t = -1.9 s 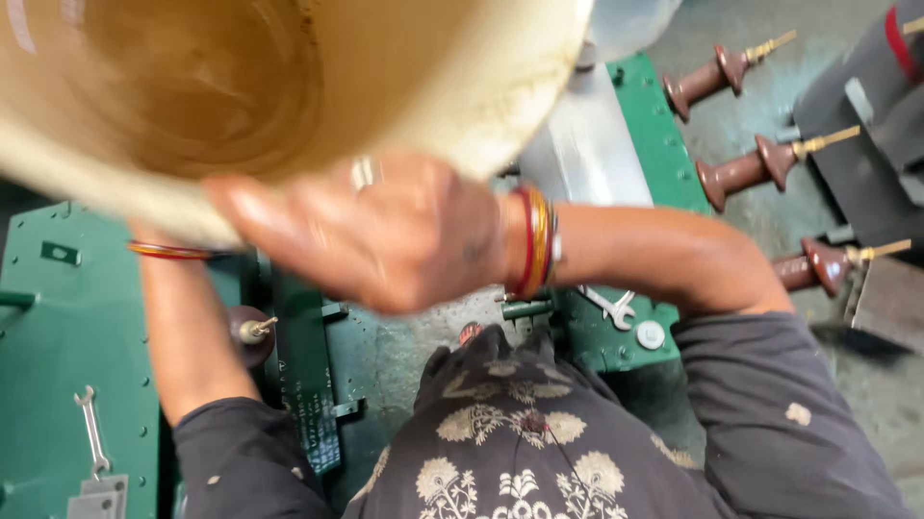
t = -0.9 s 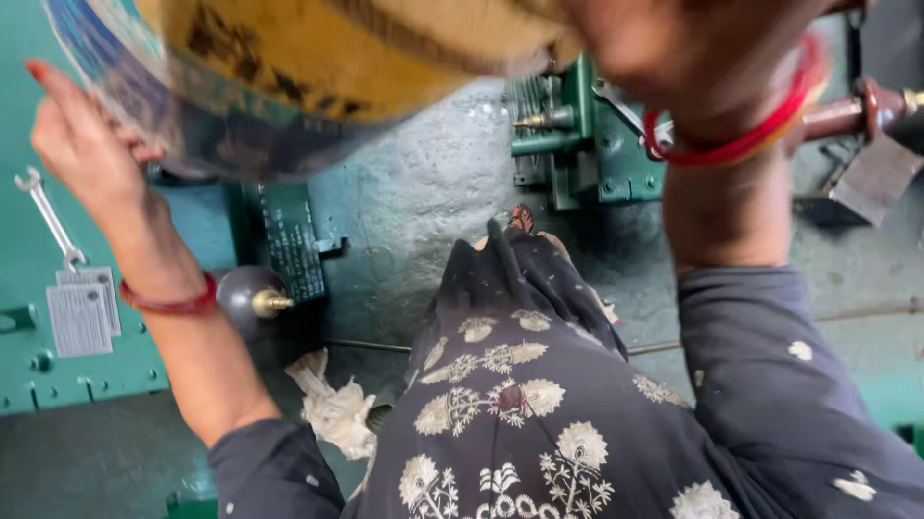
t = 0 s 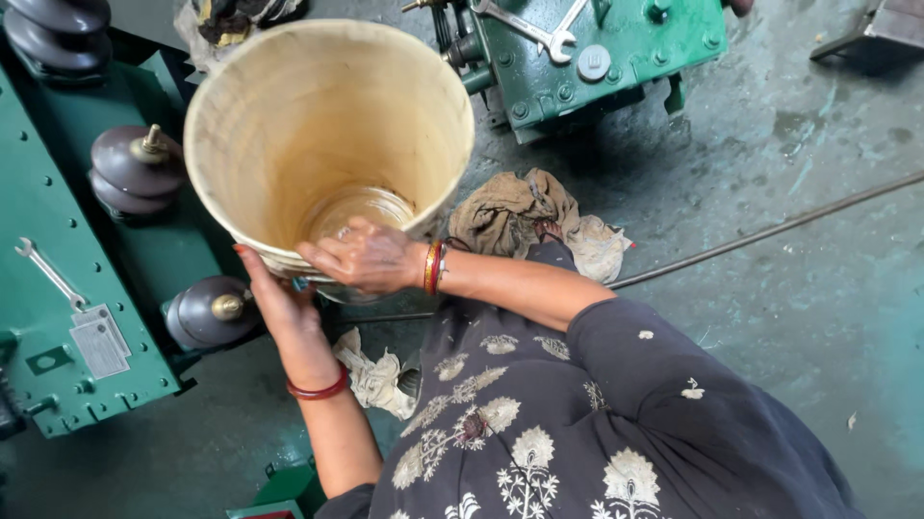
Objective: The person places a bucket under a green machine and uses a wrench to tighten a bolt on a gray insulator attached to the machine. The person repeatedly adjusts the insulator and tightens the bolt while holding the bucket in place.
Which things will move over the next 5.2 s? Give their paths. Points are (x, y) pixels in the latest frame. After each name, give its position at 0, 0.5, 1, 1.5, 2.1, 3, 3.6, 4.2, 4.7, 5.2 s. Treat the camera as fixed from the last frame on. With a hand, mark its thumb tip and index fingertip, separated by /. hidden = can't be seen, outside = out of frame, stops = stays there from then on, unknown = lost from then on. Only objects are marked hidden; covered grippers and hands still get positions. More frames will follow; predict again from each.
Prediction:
cream plastic bucket with blue label: (329, 151) (381, 207) (387, 322) (316, 508) outside (161, 503) (75, 423) (76, 392) (109, 372) (52, 385)
left hand: (239, 260)/(258, 236) (360, 294)/(332, 298) (371, 386)/(349, 387) outside outside outside outside outside outside/(21, 518) outside
right hand: (339, 272)/(301, 245) (402, 309)/(380, 301) (465, 304)/(429, 307) (384, 369)/(363, 357) (318, 421)/(302, 416) (151, 448)/(162, 438) (79, 441)/(89, 431) (78, 414)/(91, 408) (119, 396)/(132, 388) (55, 422)/(57, 414)

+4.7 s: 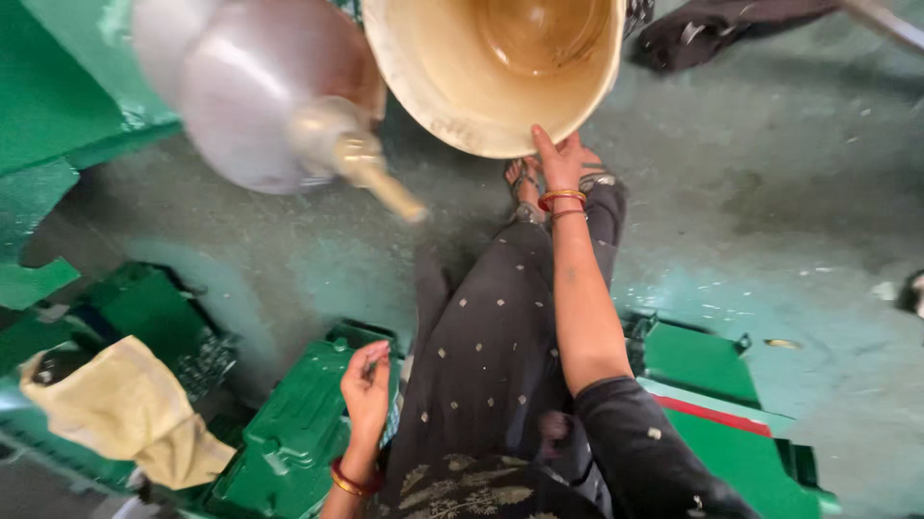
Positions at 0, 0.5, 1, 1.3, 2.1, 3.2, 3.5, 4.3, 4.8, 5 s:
left hand: (382, 359)/(381, 348) (350, 298)/(323, 270) (342, 182)/(239, 91) (342, 178)/(235, 96) (357, 175)/(251, 89) (352, 172)/(248, 81) (359, 163)/(255, 75) (324, 191)/(216, 107) (487, 339)/(428, 323) (589, 319)/(541, 299)
right hand: (537, 137)/(551, 127) (557, 181)/(572, 162) (347, 180)/(381, 179) (376, 189)/(383, 185) (391, 172)/(414, 150) (384, 207)/(362, 186) (409, 237)/(396, 218) (857, 497)/(886, 485) unknown

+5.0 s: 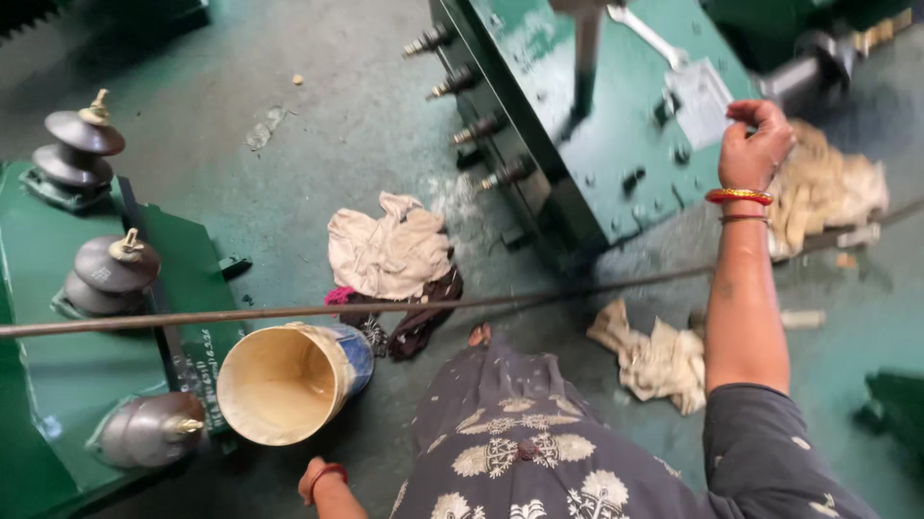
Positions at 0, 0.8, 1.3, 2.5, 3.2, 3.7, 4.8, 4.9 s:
silver double open-ended wrench: (645, 35) (657, 29) hidden (257, 369) (248, 380) (223, 384) (235, 339) (257, 351)
left hand: (325, 445)/(303, 450) outside outside outside outside outside outside outside
right hand: (742, 131)/(734, 116) (658, 51)/(668, 42) (620, 124)/(619, 119) (269, 368)/(270, 367) (262, 383)/(270, 376) (235, 389)/(244, 365) (240, 351)/(248, 333) (267, 357)/(274, 348)

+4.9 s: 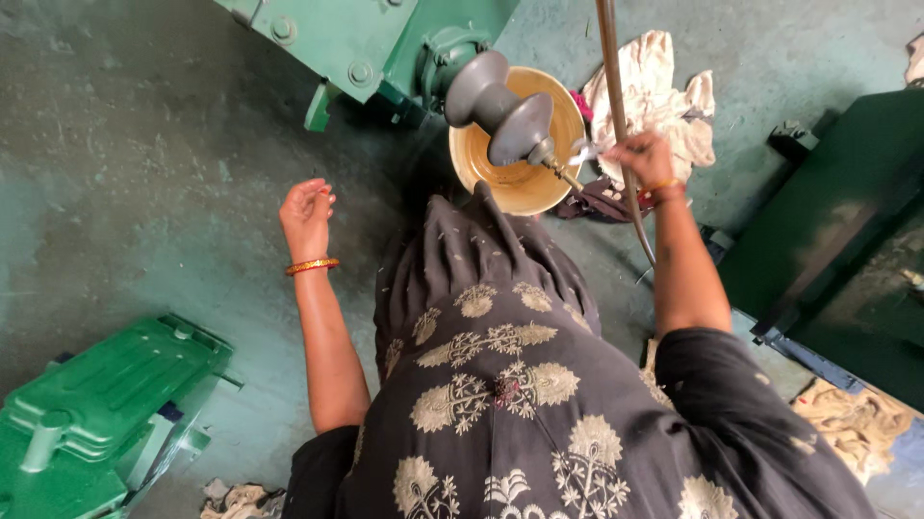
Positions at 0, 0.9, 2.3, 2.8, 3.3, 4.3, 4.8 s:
silver double open-ended wrench: (621, 148) (516, 169) (553, 193) (533, 193) (598, 160) (251, 186) (226, 194)
left hand: (324, 191)/(324, 181) (354, 169)/(354, 160) (359, 165)/(360, 158) (362, 169)/(363, 162) (376, 164)/(377, 157) (222, 163)/(275, 152) (184, 173)/(235, 164)
right hand: (604, 153)/(611, 150) (549, 151)/(542, 153) (556, 181)/(548, 192) (543, 186)/(521, 203) (592, 155)/(593, 156) (559, 158)/(575, 169) (552, 177)/(567, 157)

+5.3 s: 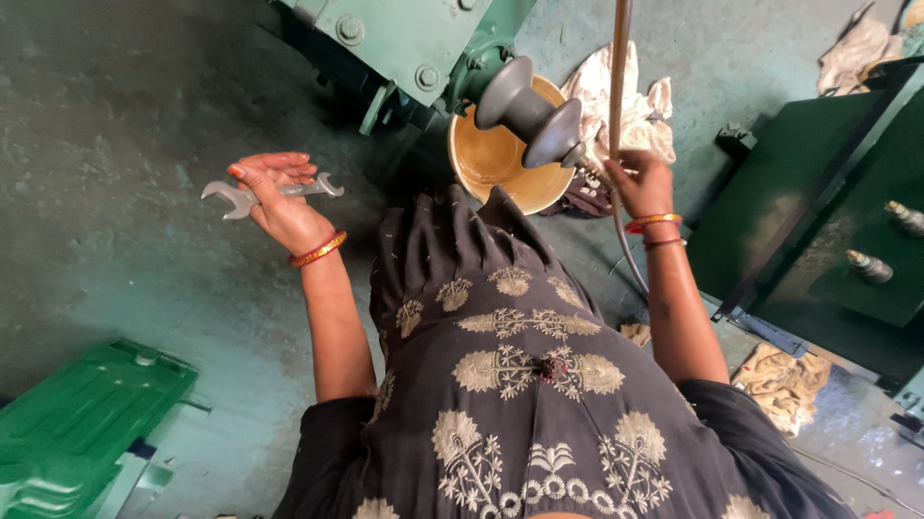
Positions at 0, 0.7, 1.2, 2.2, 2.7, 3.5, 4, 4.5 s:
silver double open-ended wrench: (271, 193) (403, 154) (518, 203) (674, 270) (620, 209) (523, 178) (437, 152) (401, 145)
left hand: (235, 169)/(280, 160) (407, 123)/(434, 144) (585, 195)/(577, 165) (464, 122)/(461, 131) (469, 131)/(467, 140) (472, 151)/(473, 156) (448, 135)/(466, 159) (395, 121)/(413, 152)
right hand: (606, 173)/(613, 160) (598, 183)/(627, 167) (630, 244)/(613, 252) (625, 234)/(624, 236) (628, 224)/(627, 231) (619, 207)/(625, 214) (599, 186)/(609, 182) (611, 177)/(614, 187)

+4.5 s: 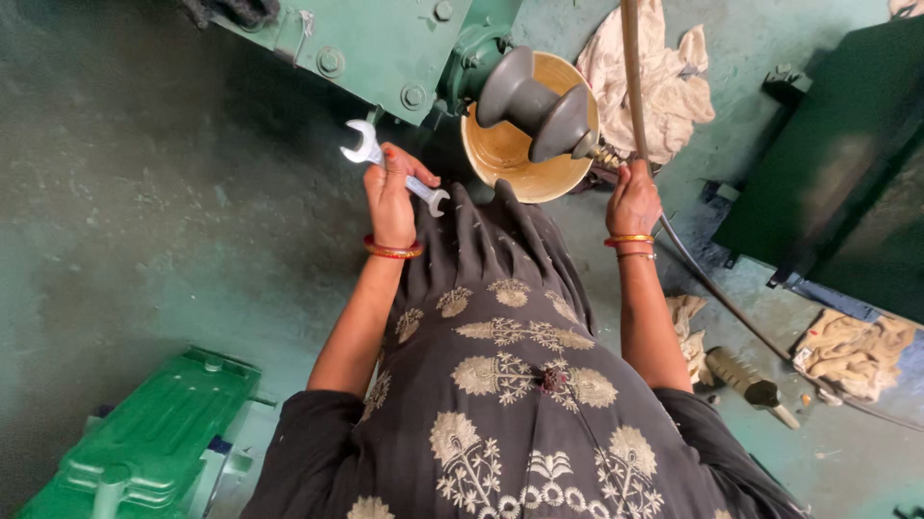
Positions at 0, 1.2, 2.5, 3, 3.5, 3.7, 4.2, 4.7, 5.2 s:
silver double open-ended wrench: (396, 169) (377, 177) hidden (666, 195) (736, 278) (631, 175) (571, 143) (496, 122) (548, 112)
left hand: (386, 147)/(410, 173) (374, 161)/(391, 180) (564, 164)/(584, 137) (559, 166)/(582, 134) (557, 165)/(581, 131) (568, 157)/(588, 125) (593, 153)/(599, 165) (504, 115)/(501, 147) (551, 115)/(537, 140)
right hand: (626, 163)/(631, 172) (576, 171)/(599, 154) (658, 236)/(644, 232) (687, 230)/(659, 238) (688, 258)/(664, 257) (639, 201)/(630, 211) (588, 188)/(577, 189) (700, 173)/(664, 161) (669, 148)/(644, 155)

